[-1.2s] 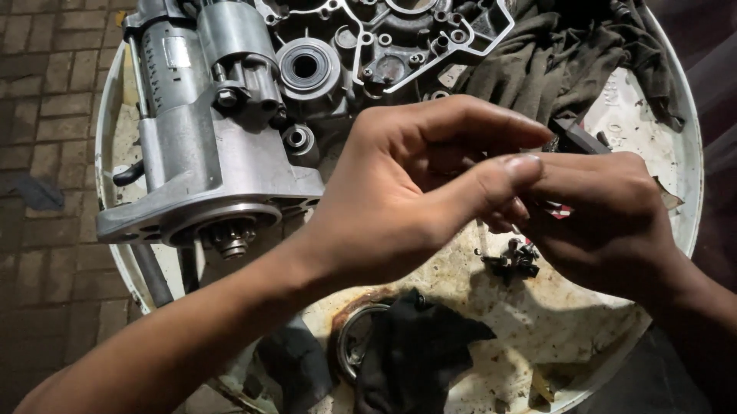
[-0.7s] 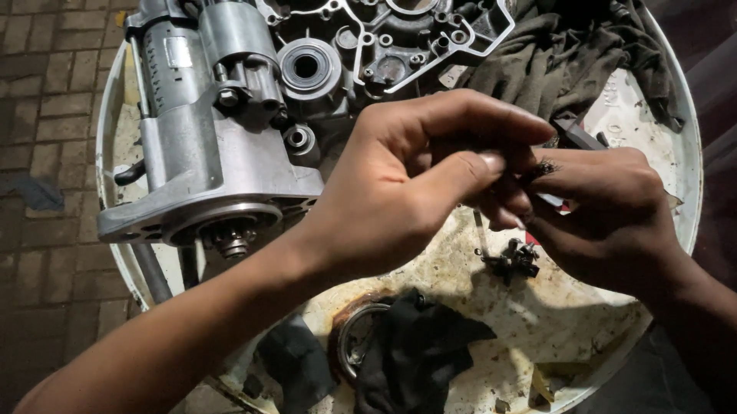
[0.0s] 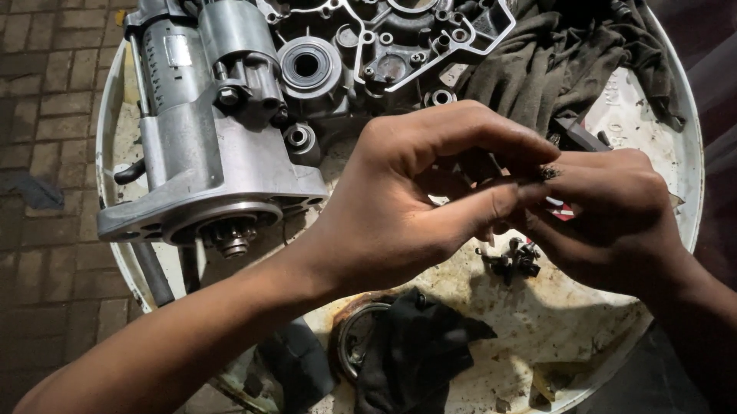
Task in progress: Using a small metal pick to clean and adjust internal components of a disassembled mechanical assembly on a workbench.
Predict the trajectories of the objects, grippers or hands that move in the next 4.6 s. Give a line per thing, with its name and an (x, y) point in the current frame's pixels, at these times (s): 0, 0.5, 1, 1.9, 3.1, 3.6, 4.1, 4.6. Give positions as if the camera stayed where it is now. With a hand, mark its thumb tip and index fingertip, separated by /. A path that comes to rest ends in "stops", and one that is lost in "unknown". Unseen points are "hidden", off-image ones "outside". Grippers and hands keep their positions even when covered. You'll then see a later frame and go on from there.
small thin metal pick: (553, 201) (491, 162) (491, 167) (547, 182) hidden (539, 127) (528, 144) (535, 153)
olive green rag: (553, 63) (553, 63) (553, 63) (546, 76) (581, 75) (569, 75) stops
left hand: (539, 194)/(553, 157) (528, 181)/(529, 168) (534, 192)/(527, 176) (493, 120)/(481, 137) (507, 80)/(515, 94) (491, 139)/(524, 117) (498, 130)/(491, 141) (488, 129)/(465, 164)
right hand: (506, 213)/(518, 211) (500, 217)/(509, 217) (503, 215)/(511, 225) (527, 178)/(524, 172) (607, 93)/(568, 124) (552, 124)/(565, 142) (536, 150)/(546, 155) (526, 162)/(546, 154)

